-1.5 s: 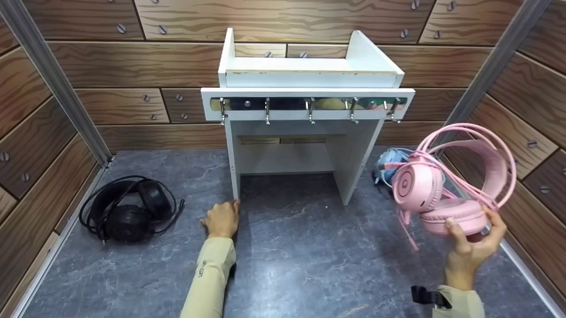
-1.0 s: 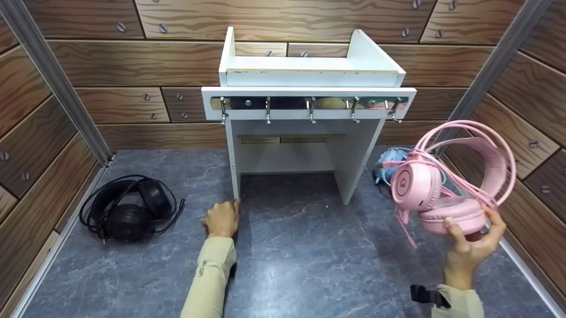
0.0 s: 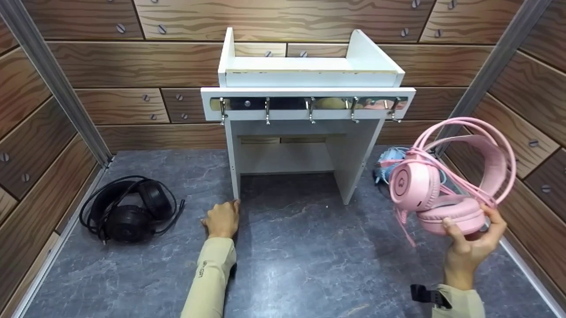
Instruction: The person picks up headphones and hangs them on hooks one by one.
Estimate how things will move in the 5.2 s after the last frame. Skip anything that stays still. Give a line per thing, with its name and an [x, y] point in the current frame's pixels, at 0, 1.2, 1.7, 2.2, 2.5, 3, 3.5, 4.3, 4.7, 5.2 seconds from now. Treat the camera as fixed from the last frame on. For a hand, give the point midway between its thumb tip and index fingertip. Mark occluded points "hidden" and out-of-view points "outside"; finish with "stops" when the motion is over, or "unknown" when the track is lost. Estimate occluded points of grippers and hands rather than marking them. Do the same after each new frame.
pink headphones: [450, 179] [447, 177] [445, 176] [444, 176] [443, 175] [442, 173] [442, 173] [440, 174] stops
right hand: [467, 216] [463, 215] [462, 215] [461, 216] [459, 216] stops

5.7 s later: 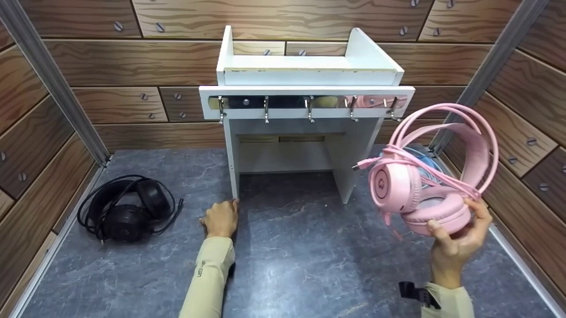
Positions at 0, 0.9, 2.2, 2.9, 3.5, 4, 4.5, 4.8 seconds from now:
pink headphones: [433, 172] [430, 173] [430, 173] [429, 172] [424, 172] [419, 173] [416, 174] [413, 174]
right hand: [451, 214] [447, 214] [449, 215] [447, 214] [443, 213] [439, 214] [436, 214] [433, 214]

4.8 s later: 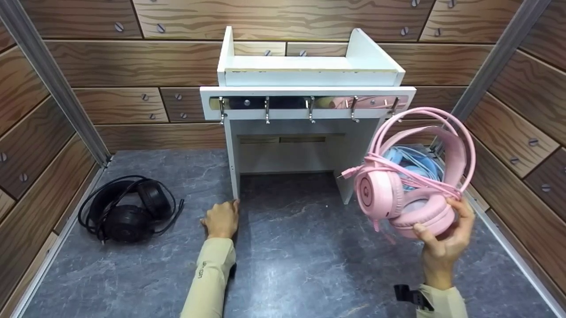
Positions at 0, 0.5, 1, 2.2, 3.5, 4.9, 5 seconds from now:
pink headphones: [414, 175] [412, 176] [407, 176] [395, 180] [386, 173] [380, 163] [380, 162]
right hand: [434, 215] [431, 216] [427, 216] [417, 220] [399, 212] [389, 202] [388, 202]

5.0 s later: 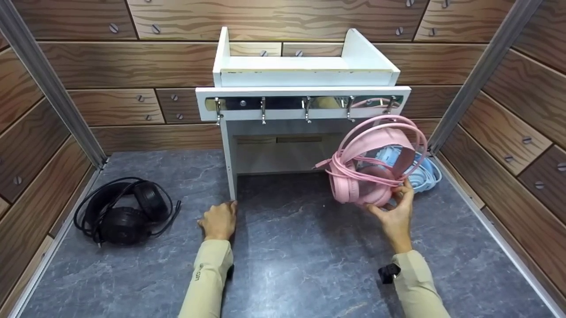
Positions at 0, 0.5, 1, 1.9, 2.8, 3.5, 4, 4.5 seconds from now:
right hand: [385, 200] [386, 202] [386, 201] [391, 198] [396, 198] [399, 198] [401, 198] [403, 197]

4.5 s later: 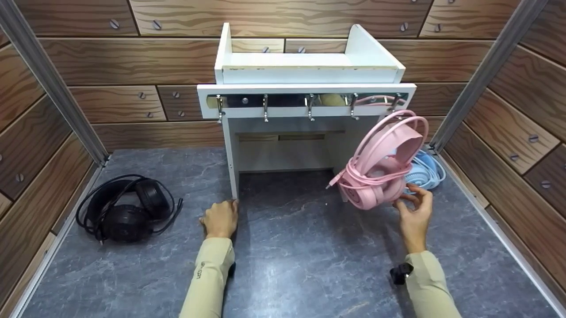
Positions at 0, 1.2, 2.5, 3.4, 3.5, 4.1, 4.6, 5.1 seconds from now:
right hand: [407, 196] [413, 196] [417, 196] stops

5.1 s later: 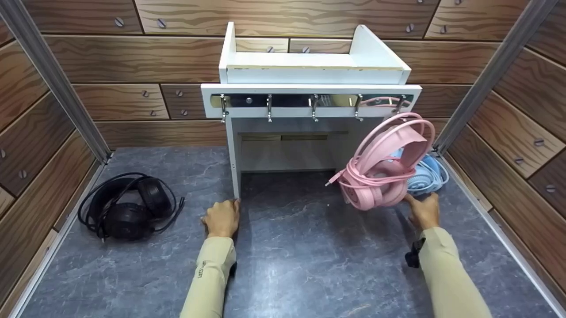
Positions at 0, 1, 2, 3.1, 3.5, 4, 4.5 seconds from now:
light blue headphones: [420, 173] [420, 173] [424, 171] [425, 187] [425, 187] [425, 188] [432, 185]
right hand: [422, 197] [419, 184] [410, 182] [435, 195] [433, 197] [433, 195] [445, 193]

